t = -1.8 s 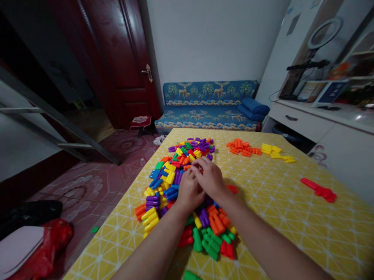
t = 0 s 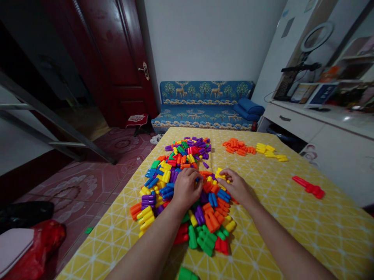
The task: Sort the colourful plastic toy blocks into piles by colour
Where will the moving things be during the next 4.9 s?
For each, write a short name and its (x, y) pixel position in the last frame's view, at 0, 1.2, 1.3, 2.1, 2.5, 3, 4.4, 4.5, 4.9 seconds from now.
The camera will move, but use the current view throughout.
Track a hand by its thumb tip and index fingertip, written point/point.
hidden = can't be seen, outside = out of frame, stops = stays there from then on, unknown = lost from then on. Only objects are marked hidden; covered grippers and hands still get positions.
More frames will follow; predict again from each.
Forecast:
yellow toy block: hidden hidden hidden (254, 170) (253, 165) (253, 165) (280, 162) (277, 162) hidden
yellow toy block: hidden (219, 182) (221, 180) (244, 177) stops
yellow toy block: hidden (220, 190) (222, 189) (233, 184) stops
yellow toy block: (221, 174) (214, 168) (216, 166) (215, 172) stops
left hand: (200, 181)/(203, 180) (200, 184)/(206, 171) (201, 184)/(206, 172) (199, 182)/(205, 173) (199, 182)/(204, 173) (199, 183)/(205, 173) (200, 183)/(206, 178) stops
right hand: (220, 179)/(221, 176) (213, 168)/(211, 170) (217, 166)/(215, 170) (256, 170)/(263, 163) (257, 161)/(259, 153) (254, 154)/(261, 149) (281, 163)/(285, 161) (281, 164)/(280, 162) (265, 165)/(267, 162)

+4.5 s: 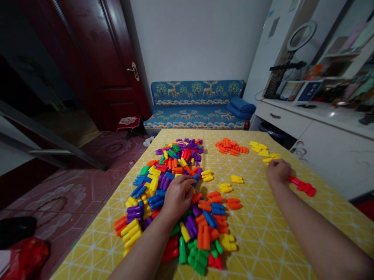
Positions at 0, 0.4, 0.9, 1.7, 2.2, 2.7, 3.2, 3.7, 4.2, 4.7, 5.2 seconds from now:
yellow toy block: (225, 188) (225, 188) (225, 188) (225, 188) (225, 188) (236, 180) (260, 166) (266, 160) (268, 161) hidden hidden
yellow toy block: (207, 176) (207, 176) (207, 176) (207, 176) (207, 176) (207, 176) (207, 176) (207, 176) (208, 176) (254, 174) (261, 159)
right hand: (273, 162)/(272, 160) (257, 164)/(260, 161) (244, 176)/(241, 173) (248, 165)/(257, 159) (242, 172)/(244, 166) (231, 179)/(230, 174) (248, 173)/(251, 173) (247, 168)/(258, 163) (210, 182)/(204, 168) (258, 167)/(257, 171) (253, 173)/(260, 170)

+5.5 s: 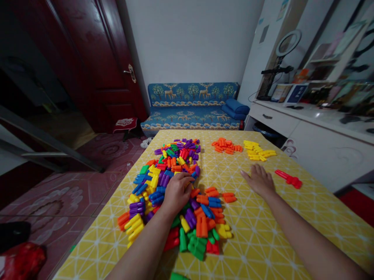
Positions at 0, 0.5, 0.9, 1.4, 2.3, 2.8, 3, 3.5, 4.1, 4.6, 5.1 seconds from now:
blue toy block: hidden hidden hidden hidden hidden hidden hidden (194, 163) (201, 168) (213, 179) (230, 169)
left hand: (190, 185)/(196, 181) (188, 176)/(191, 174) (201, 163)/(199, 163) (189, 135)/(195, 136) (195, 148)/(194, 145) (167, 185)/(178, 174) (175, 179)/(182, 172) (202, 166)/(199, 164) (204, 171)/(203, 173) (209, 184)/(206, 185) (206, 182)/(209, 184)
right hand: (243, 171)/(253, 166) (213, 181)/(202, 176) (217, 177)/(207, 181) (214, 179)/(204, 180) (209, 180)/(207, 174) (208, 182)/(206, 177) (208, 182)/(206, 177) (210, 180)/(210, 169) (210, 181)/(211, 169) (211, 180)/(210, 177) (233, 175)/(229, 167)

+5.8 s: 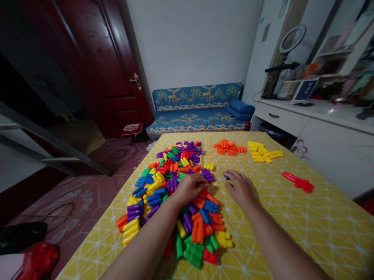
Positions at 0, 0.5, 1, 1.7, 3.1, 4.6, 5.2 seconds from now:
blue toy block: (227, 177) (227, 174) (224, 172) (195, 186) (201, 186) stops
left hand: (206, 185)/(209, 188) (205, 184)/(208, 185) (198, 175)/(201, 175) (182, 173)/(182, 168) (164, 179)/(158, 167) (187, 151)/(181, 153) (184, 167)/(182, 164)
right hand: (226, 180)/(223, 173) (231, 177)/(228, 169) (225, 181)/(221, 177) (203, 183)/(201, 180) (213, 176)/(209, 179) (210, 177)/(206, 175) (209, 178)/(206, 177)

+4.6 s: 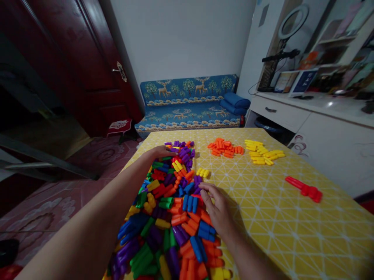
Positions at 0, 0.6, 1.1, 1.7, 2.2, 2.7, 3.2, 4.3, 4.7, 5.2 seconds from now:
purple toy block: hidden hidden hidden (183, 148) (185, 194) (218, 179) (234, 180) (234, 177) (232, 173) (232, 173)
purple toy block: hidden hidden hidden hidden hidden hidden hidden (233, 186) (244, 186) (244, 180)
left hand: (178, 154)/(171, 155) (173, 176)/(171, 171) (192, 159)/(196, 149) (184, 155)/(187, 148) (194, 191)/(198, 178) (190, 192)/(199, 180) (190, 191)/(196, 179) (194, 201)/(198, 187) (197, 201)/(199, 193) (197, 199)/(194, 183)
right hand: (204, 190)/(200, 186) (203, 191)/(199, 189) (205, 190)/(199, 190) (203, 191)/(198, 192) (199, 199)/(202, 178) (221, 183)/(223, 173) (237, 183)/(234, 181) (236, 177)/(237, 171) (238, 184)/(238, 184) (218, 190)/(213, 180)

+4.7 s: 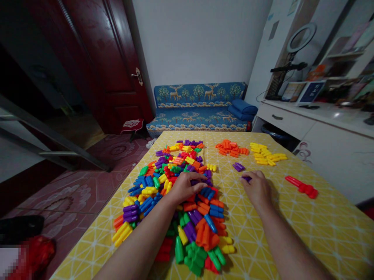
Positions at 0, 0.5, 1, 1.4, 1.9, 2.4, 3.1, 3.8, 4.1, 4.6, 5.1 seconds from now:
purple toy block: (247, 178) (247, 170) stops
purple toy block: hidden hidden (205, 182) (228, 170) (236, 170) stops
purple toy block: hidden hidden hidden hidden hidden (205, 179) (257, 162) (250, 164) stops
yellow toy block: (212, 167) (212, 167) (212, 167) (212, 167) (212, 167) (212, 167) (212, 167) (212, 167) (212, 167) (232, 164) (268, 172)
left hand: (207, 185)/(208, 180) (207, 183)/(204, 172) (209, 189)/(209, 170) (205, 183)/(207, 171) (204, 182)/(207, 176) (200, 180)/(206, 170) (205, 179)/(204, 165) (205, 180)/(207, 174) (204, 179)/(208, 178) stops
right hand: (241, 178)/(242, 178) (224, 179)/(220, 171) (206, 188)/(203, 181) (229, 174)/(231, 174) (232, 176)/(236, 169) (224, 178)/(222, 167) (252, 168)/(256, 161) (236, 166)/(238, 159) (219, 173)/(215, 160) (241, 165)/(239, 162) (266, 175)/(267, 177)

